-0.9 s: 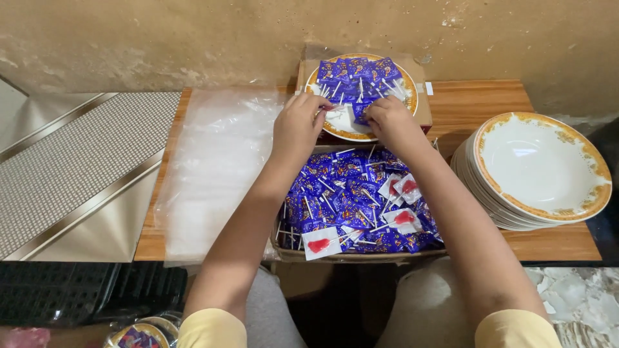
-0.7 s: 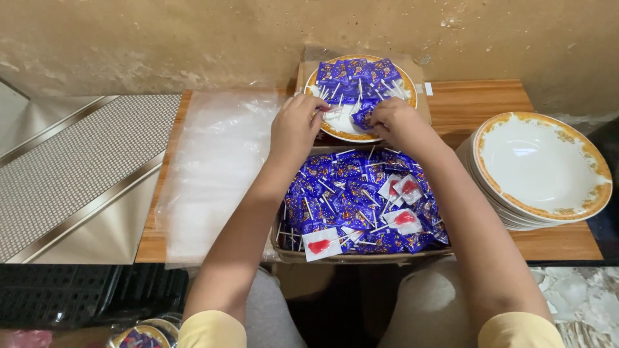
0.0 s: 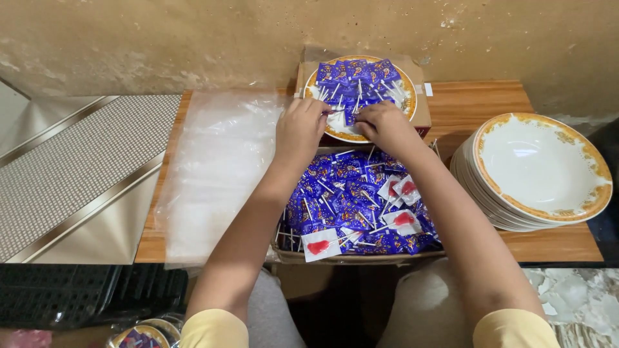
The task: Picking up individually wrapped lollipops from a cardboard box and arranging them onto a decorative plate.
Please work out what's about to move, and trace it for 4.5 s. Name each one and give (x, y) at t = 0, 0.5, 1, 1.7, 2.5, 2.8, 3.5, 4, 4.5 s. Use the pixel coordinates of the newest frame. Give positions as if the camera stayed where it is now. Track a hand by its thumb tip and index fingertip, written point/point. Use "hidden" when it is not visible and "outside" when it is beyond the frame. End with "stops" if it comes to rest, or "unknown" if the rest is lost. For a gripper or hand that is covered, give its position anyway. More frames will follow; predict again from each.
purple-wrapped red lollipop: (331, 110) (347, 117) (351, 119) (350, 117) (350, 117) (350, 117) hidden hidden hidden
purple-wrapped red lollipop: (353, 115) (365, 114) (374, 117) stops
purple-wrapped red lollipop: (408, 188) (408, 188) (408, 188) (407, 189) (393, 157) (396, 133) (343, 121) (327, 120) (333, 118)
purple-wrapped red lollipop: hidden hidden hidden hidden hidden (344, 201) (303, 133) (277, 114) (269, 113)
left hand: (322, 118)/(328, 111) (335, 122)/(341, 120) (339, 122)/(346, 123) (341, 137)/(346, 133) (347, 199)/(355, 190) (353, 201)/(350, 198) (283, 131)/(301, 120) (273, 120)/(273, 109) (265, 115)/(265, 107)
right hand: (355, 126)/(355, 123) (371, 121)/(374, 118) (387, 123)/(393, 122) (413, 187)/(402, 175) (399, 163)/(397, 152) (402, 140)/(405, 127) (350, 127)/(346, 126) (331, 129)/(329, 127) (329, 133)/(334, 126)

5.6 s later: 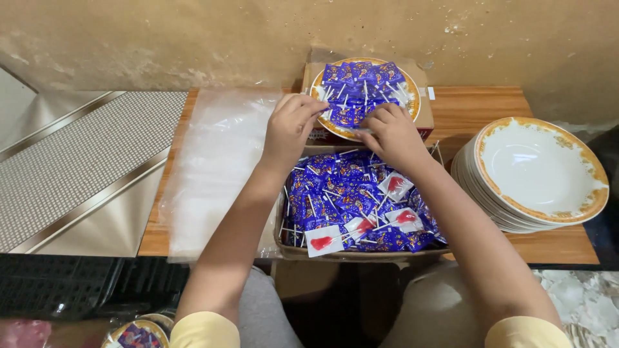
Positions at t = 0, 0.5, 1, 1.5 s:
purple-wrapped red lollipop: (335, 114) (340, 116) (346, 117) (350, 117)
left hand: (320, 110)/(328, 106) (321, 117)/(324, 115) (337, 123)/(338, 120) (335, 128)/(342, 122)
right hand: (358, 134)/(363, 127) (379, 133)/(384, 132) (396, 136)/(400, 135) (406, 146)/(406, 141)

